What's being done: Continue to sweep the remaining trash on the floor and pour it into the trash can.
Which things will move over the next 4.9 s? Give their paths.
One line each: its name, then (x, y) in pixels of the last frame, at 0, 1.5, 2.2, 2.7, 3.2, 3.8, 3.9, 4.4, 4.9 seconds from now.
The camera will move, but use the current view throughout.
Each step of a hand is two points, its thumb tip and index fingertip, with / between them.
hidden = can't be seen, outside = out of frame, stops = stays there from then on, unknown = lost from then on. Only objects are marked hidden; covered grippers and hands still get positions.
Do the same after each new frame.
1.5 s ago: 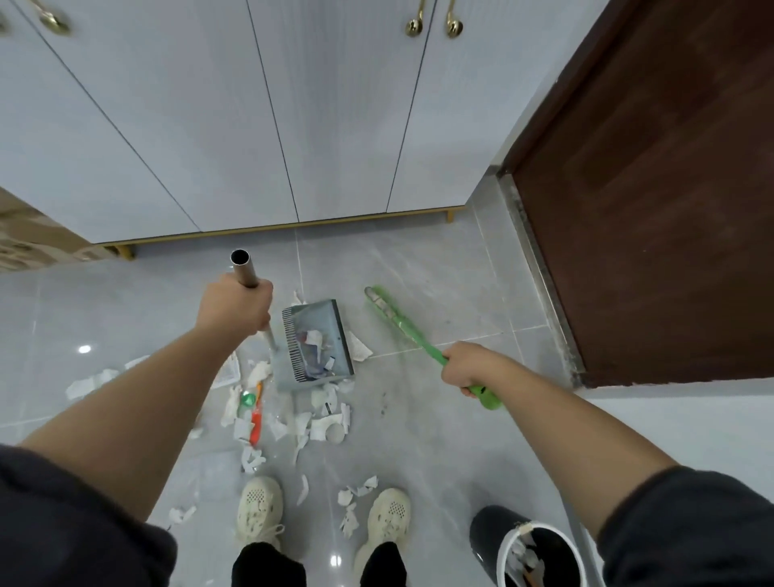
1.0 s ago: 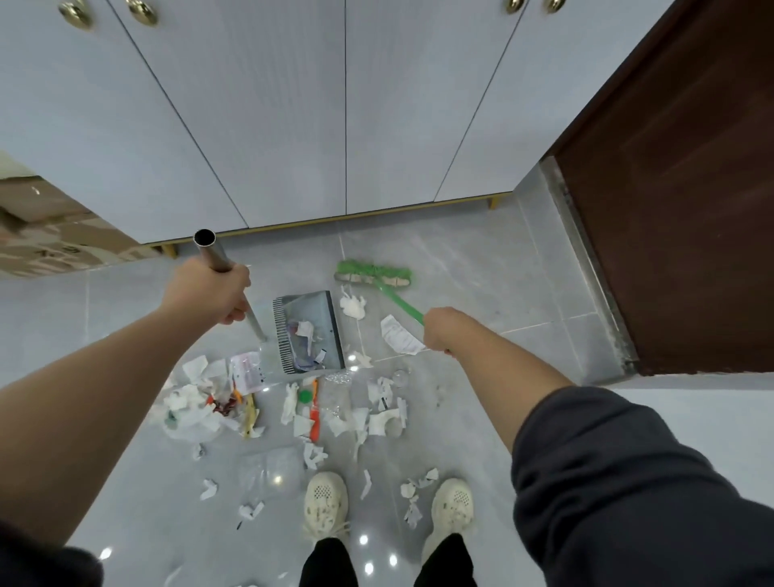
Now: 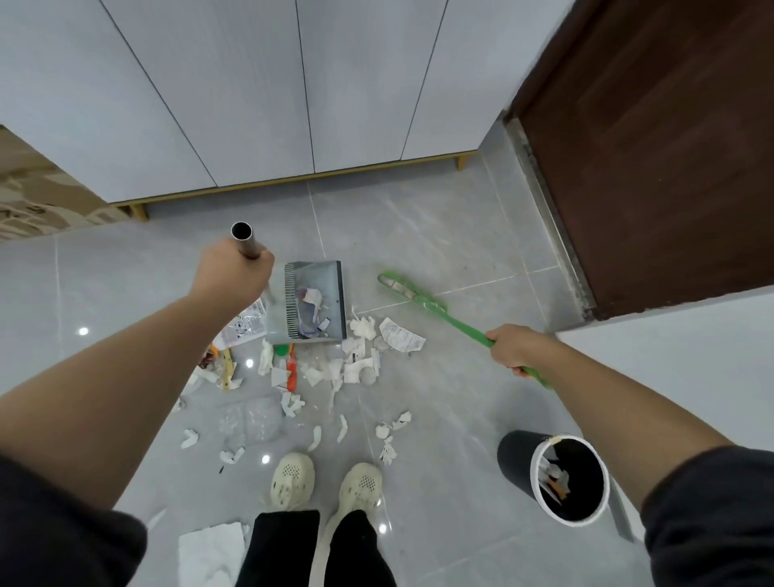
grey dustpan with long metal handle: (302, 301) (281, 271) (342, 304) (497, 420) outside outside outside outside outside
green broom: (453, 322) (317, 300) (390, 346) (569, 474) outside outside outside outside outside
white paper receipt: (402, 336) (282, 304) (325, 313) (407, 350) (525, 406) (565, 508) (552, 532) (464, 542) (464, 542)
left hand: (262, 253)/(258, 269) (280, 239)/(273, 255) (349, 238)/(338, 260) (543, 317)/(538, 345) outside outside outside outside outside
right hand: (503, 348)/(493, 340) (335, 321)/(335, 315) (414, 379)/(415, 378) (607, 515)/(617, 526) outside outside outside outside outside

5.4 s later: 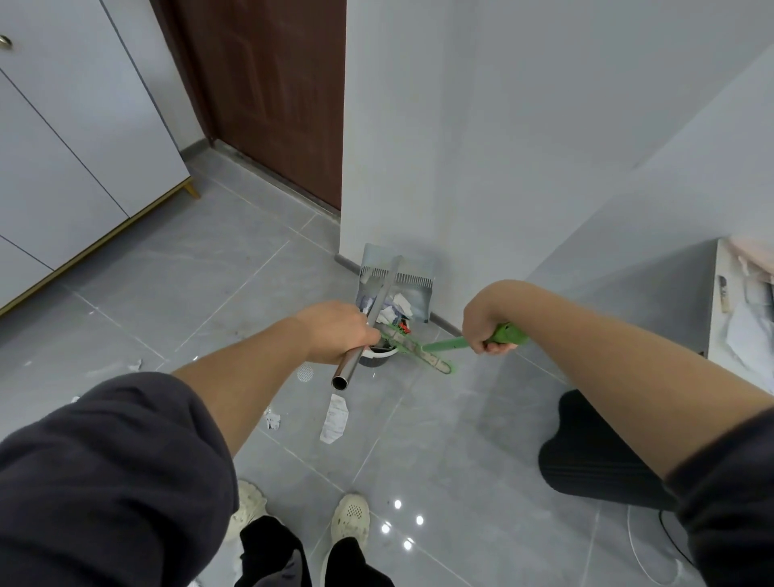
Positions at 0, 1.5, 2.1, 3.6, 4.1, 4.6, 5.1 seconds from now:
grey dustpan with long metal handle: (394, 284) (338, 268) (291, 326) (120, 390) (100, 421) (107, 428) (92, 425)
green broom: (447, 345) (453, 310) (427, 314) (281, 369) (264, 390) (178, 420) (191, 388)
white paper receipt: (334, 419) (334, 419) (334, 419) (334, 419) (334, 419) (149, 436) (126, 436)
left hand: (353, 338)/(359, 337) (306, 259)/(305, 275) (259, 288)/(264, 302) (80, 359)/(85, 384) (69, 392)/(70, 420) (95, 398)/(88, 419) (44, 406)/(53, 430)
right hand: (489, 343)/(489, 348) (491, 320)/(486, 321) (448, 322)/(446, 329) (303, 388)/(305, 386) (290, 404)/(277, 420) (194, 439)/(189, 439) (224, 394)/(224, 382)

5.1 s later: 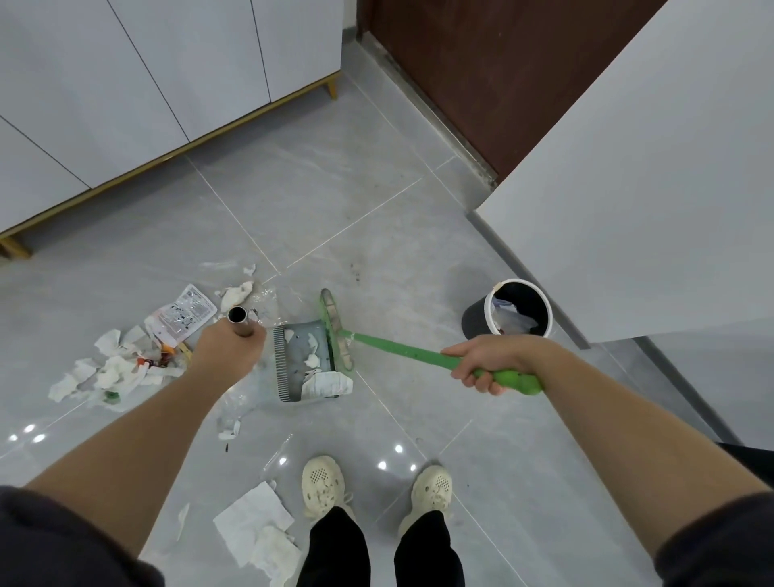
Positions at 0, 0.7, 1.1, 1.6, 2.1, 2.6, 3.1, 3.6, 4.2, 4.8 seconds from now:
grey dustpan with long metal handle: (294, 361) (272, 365) (261, 362) (272, 321) (300, 284) (313, 276) (353, 295) (313, 283) (119, 240) (52, 294)
green broom: (405, 351) (363, 348) (402, 333) (419, 297) (403, 265) (445, 247) (456, 299) (411, 249) (265, 204) (216, 258)
white paper receipt: (328, 385) (277, 385) (266, 382) (282, 336) (308, 302) (317, 294) (349, 312) (326, 299) (133, 257) (65, 313)
left hand: (254, 326)/(252, 352) (239, 328)/(241, 350) (216, 324)/(218, 355) (222, 288)/(229, 308) (257, 265)/(263, 287) (284, 248)/(286, 275) (329, 280)/(326, 293) (256, 263)/(267, 279) (40, 240)/(61, 252) outside
right hand: (458, 377)/(438, 355) (412, 371)/(394, 348) (438, 363)/(432, 351) (445, 324)/(440, 330) (426, 290)/(422, 299) (489, 266)/(475, 264) (479, 321)/(474, 332) (464, 261)/(442, 249) (303, 227)/(308, 231) (263, 259)/(272, 261)

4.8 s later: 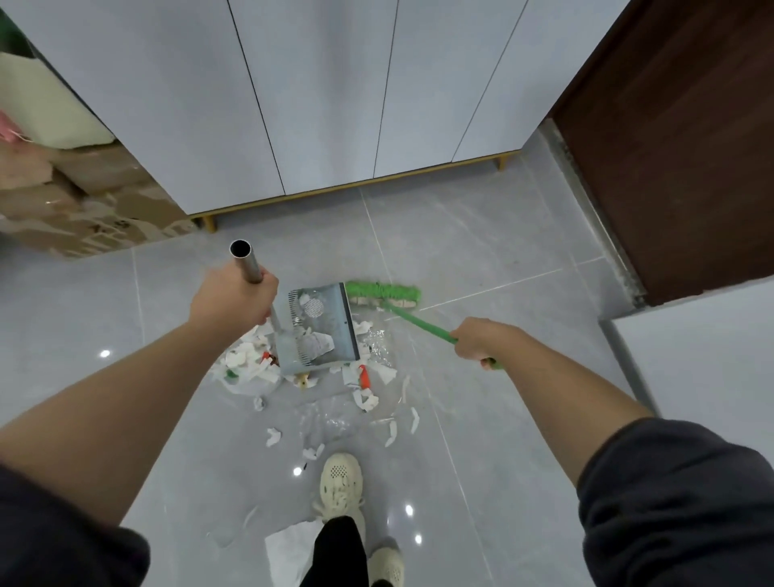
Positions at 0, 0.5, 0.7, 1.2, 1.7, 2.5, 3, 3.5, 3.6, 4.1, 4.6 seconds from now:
grey dustpan with long metal handle: (312, 327) (312, 456) (305, 470) (287, 403) (285, 366) (285, 380) (364, 399) (348, 458) (336, 481) (238, 574) (248, 547)
green broom: (417, 321) (452, 420) (446, 423) (482, 435) (391, 402) (337, 396) (438, 426) (489, 472) (486, 486) (427, 472) (331, 520)
white paper receipt: (316, 346) (313, 481) (308, 493) (284, 424) (273, 383) hidden hidden hidden hidden hidden hidden
orange-red wrapper: (364, 376) (370, 412) (367, 410) (367, 410) (367, 410) (361, 372) (357, 347) (328, 397) (316, 412) (262, 499) (296, 481)
left hand: (266, 281)/(272, 300) (257, 405)/(263, 420) (253, 420)/(256, 434) (262, 353)/(248, 385) (284, 320)/(276, 346) (276, 302)/(276, 321) (324, 349)/(323, 371) (300, 413)/(303, 433) (279, 436)/(282, 454) (185, 518)/(196, 537) (218, 469)/(227, 487)
right hand: (468, 342)/(464, 339) (508, 455)/(501, 436) (489, 464)/(486, 454) (489, 471)/(489, 500) (379, 436)/(375, 439) (367, 427)/(363, 409) (472, 474)/(455, 441) (535, 531)/(520, 515) (530, 530)/(532, 545) (454, 524)/(457, 539) (359, 556)/(360, 539)

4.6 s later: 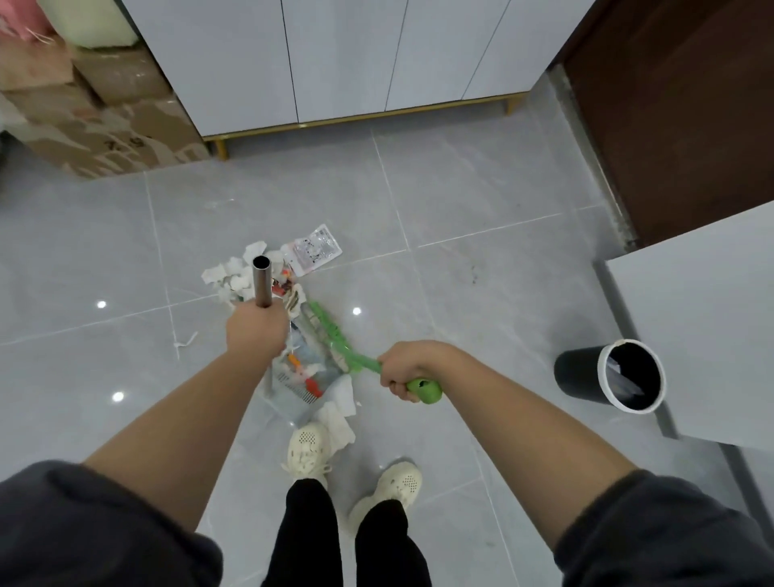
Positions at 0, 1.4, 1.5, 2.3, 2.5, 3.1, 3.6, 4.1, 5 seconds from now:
grey dustpan with long metal handle: (298, 367) (666, 370) (725, 368) outside outside outside outside outside outside
green broom: (364, 361) (757, 423) outside outside outside outside outside outside outside
orange-red wrapper: (311, 385) (475, 324) (501, 317) (597, 320) (628, 334) hidden hidden hidden (619, 351)
left hand: (271, 303)/(279, 316) (670, 291)/(669, 316) (731, 290)/(729, 316) outside outside outside outside outside outside
right hand: (389, 383)/(387, 380) outside/(773, 428) outside outside outside outside outside outside outside

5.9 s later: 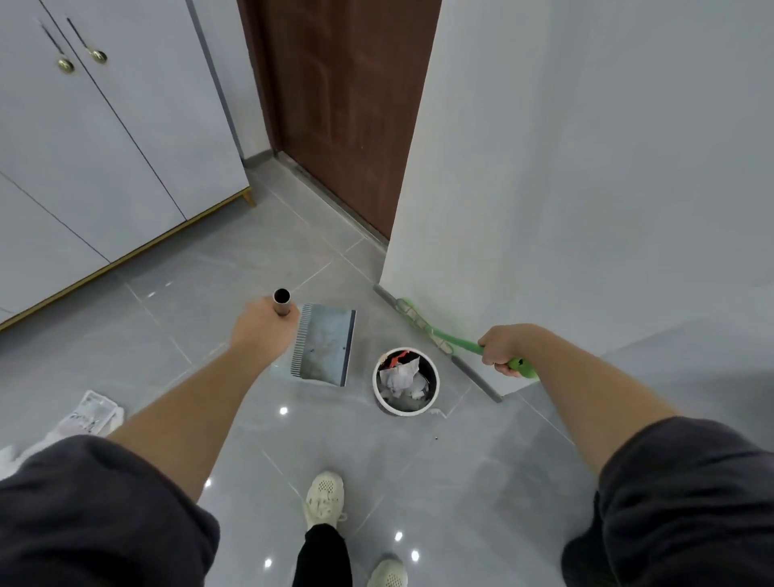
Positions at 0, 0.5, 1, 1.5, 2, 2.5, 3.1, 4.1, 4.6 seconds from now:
grey dustpan with long metal handle: (318, 344) (311, 323) (292, 325) (286, 334) (276, 369) (257, 437) (265, 468) (387, 422) (367, 436)
green broom: (460, 343) (433, 329) (401, 315) (355, 303) (353, 327) (345, 379) (394, 463) (473, 394) (489, 440)
left hand: (283, 303)/(281, 327) (293, 298)/(288, 311) (272, 320)/(276, 324) (260, 332)/(265, 336) (250, 363)/(255, 376) (224, 430)/(230, 446) (244, 434)/(242, 458) (363, 401)/(362, 424) (340, 416)/(337, 438)
right hand: (492, 360)/(486, 362) (453, 346)/(450, 339) (424, 322)/(421, 319) (372, 317)/(369, 320) (380, 337)/(372, 340) (366, 402)/(366, 401) (438, 478)/(422, 473) (496, 418)/(492, 415) (522, 471)/(519, 465)

